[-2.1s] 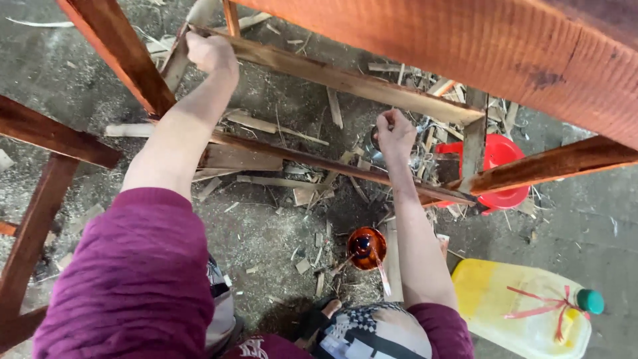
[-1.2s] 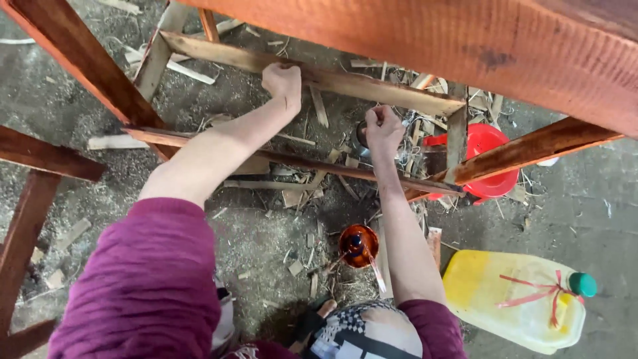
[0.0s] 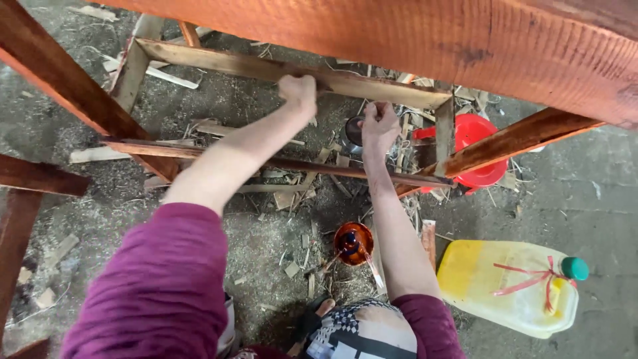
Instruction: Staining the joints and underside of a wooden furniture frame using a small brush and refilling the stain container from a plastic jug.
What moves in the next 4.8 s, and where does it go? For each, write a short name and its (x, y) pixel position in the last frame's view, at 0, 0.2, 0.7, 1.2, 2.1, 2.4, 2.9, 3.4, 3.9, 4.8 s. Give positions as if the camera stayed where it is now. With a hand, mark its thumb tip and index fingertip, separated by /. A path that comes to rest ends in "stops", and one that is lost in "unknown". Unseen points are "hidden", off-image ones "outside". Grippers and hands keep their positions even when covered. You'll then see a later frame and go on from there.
brown sandpaper piece: (319, 87) (336, 91) (361, 107) (295, 82) (276, 76) (282, 78) (293, 82) (304, 85) (292, 85) (329, 109)
left hand: (310, 82)/(305, 80) (327, 84)/(317, 84) (352, 93)/(353, 96) (285, 78)/(283, 79) (267, 83)/(263, 86) (269, 72)/(258, 78) (269, 79)/(261, 81) (290, 77)/(291, 83) (276, 73)/(275, 81) (325, 104)/(324, 98)
right hand: (372, 106)/(370, 105) (375, 105)/(370, 105) (378, 105)/(375, 107) (376, 105)/(369, 108) (368, 109)/(365, 109) (366, 109)/(362, 109) (364, 109)/(361, 109) (365, 110)/(362, 110) (360, 110)/(356, 109) (325, 124)/(331, 94)

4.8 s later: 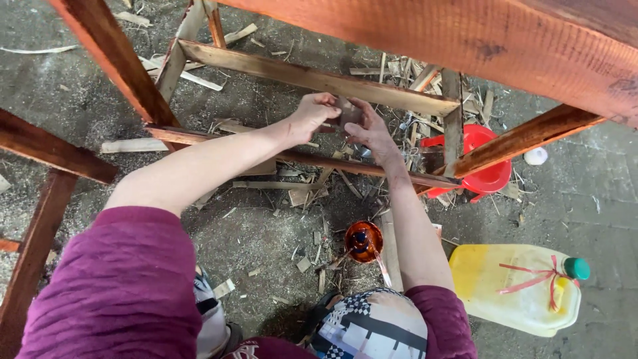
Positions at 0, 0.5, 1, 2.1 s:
brown sandpaper piece: (346, 112) (347, 113) (347, 119) (357, 131)
left hand: (341, 108)/(341, 102) (341, 106)/(341, 108) (346, 107)/(347, 108) (341, 140)/(340, 142)
right hand: (342, 124)/(349, 98) (348, 122)/(353, 100) (352, 115)/(353, 115) (361, 123)/(369, 120)

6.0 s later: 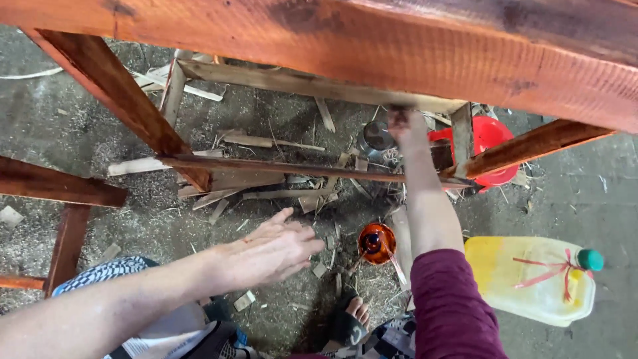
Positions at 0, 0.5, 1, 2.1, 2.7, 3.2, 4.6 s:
brown sandpaper piece: (400, 110) (384, 108) (431, 114) (420, 103) (362, 92) (323, 90) (219, 116)
left hand: (276, 242)/(308, 245) (297, 270)/(308, 256) (255, 255)/(298, 245) (300, 287)/(307, 274) (292, 305)/(302, 297) (286, 302)/(301, 299) (254, 250)/(272, 239)
right hand: (402, 107)/(403, 107) (391, 104)/(387, 100) (433, 115)/(434, 113) (428, 113)/(437, 106) (362, 95)/(368, 96) (318, 94)/(324, 92) (226, 110)/(230, 117)

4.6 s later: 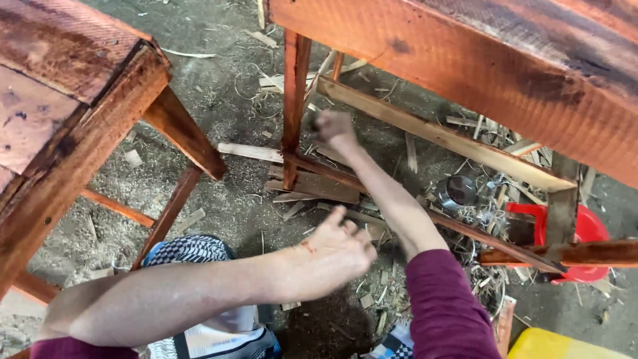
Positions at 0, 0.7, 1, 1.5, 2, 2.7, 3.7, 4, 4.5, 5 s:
brown sandpaper piece: (313, 122) (329, 130) (381, 143) (399, 127) (416, 131) (349, 106) (420, 135) (402, 132) (372, 115) (335, 101)
left hand: (337, 261)/(355, 257) (353, 272)/(372, 260) (348, 283)/(369, 266) (352, 284)/(371, 268) (356, 296)/(378, 282) (354, 277)/(370, 263) (349, 297)/(369, 279) (351, 290)/(365, 271) (340, 290)/(360, 274) (337, 284)/(359, 275)
right hand: (321, 119)/(322, 125) (327, 133)/(329, 132) (388, 138)/(387, 138) (407, 125)/(402, 123) (419, 126)/(414, 123) (354, 104)/(346, 99) (431, 136)/(418, 132) (413, 126)/(405, 127) (382, 112)/(375, 109) (342, 92)/(335, 91)

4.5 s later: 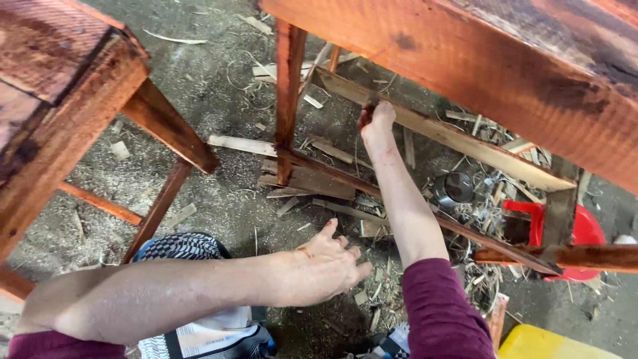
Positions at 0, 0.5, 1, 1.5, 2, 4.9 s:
brown sandpaper piece: (370, 106) (333, 91) (398, 119) (363, 110) (320, 85) (466, 153)
left hand: (338, 281)/(358, 265) (335, 275)/(357, 266) (345, 287)/(369, 271) (341, 277)/(353, 271) (336, 274)/(347, 266) (320, 242)/(351, 245)
right hand: (380, 103)/(373, 100) (340, 82)/(332, 80) (406, 113)/(403, 115) (369, 94)/(369, 96) (330, 82)/(322, 80) (461, 156)/(461, 152)

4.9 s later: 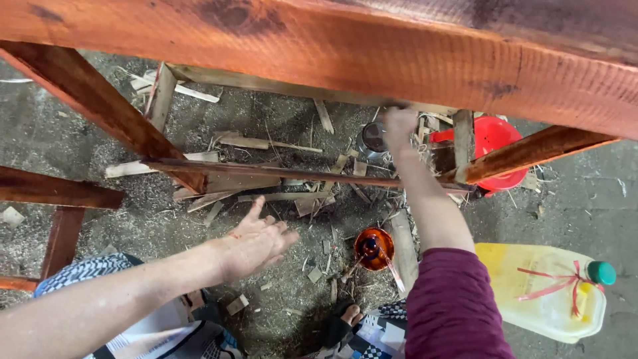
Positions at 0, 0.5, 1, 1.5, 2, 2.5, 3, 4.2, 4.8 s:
brown sandpaper piece: (393, 108) (298, 91) (344, 151) (328, 197) (305, 208) (270, 200) (259, 187) hidden (250, 188)
small orange stain bowl: (374, 248) (374, 248) (374, 248) (374, 248) (374, 248) (374, 248) (374, 248) (374, 248) (375, 231)
small pale-handled brush: (395, 275) (395, 275) (395, 275) (395, 275) (395, 275) (395, 275) (402, 259) (392, 250) (385, 238)
left hand: (253, 239)/(288, 232) (281, 239)/(288, 224) (314, 175)/(310, 139) (321, 205)/(320, 198) (299, 217)/(305, 206) (269, 202)/(269, 193) (253, 188)/(250, 180) (320, 205)/(322, 198) (358, 225)/(362, 213)
right hand: (389, 113)/(389, 108) (301, 89)/(298, 80) (346, 150)/(343, 135) (372, 204)/(367, 196) (378, 247)/(399, 216) (393, 248)/(407, 229) (402, 243)/(408, 235) (378, 256)/(386, 250) (382, 243)/(389, 240)

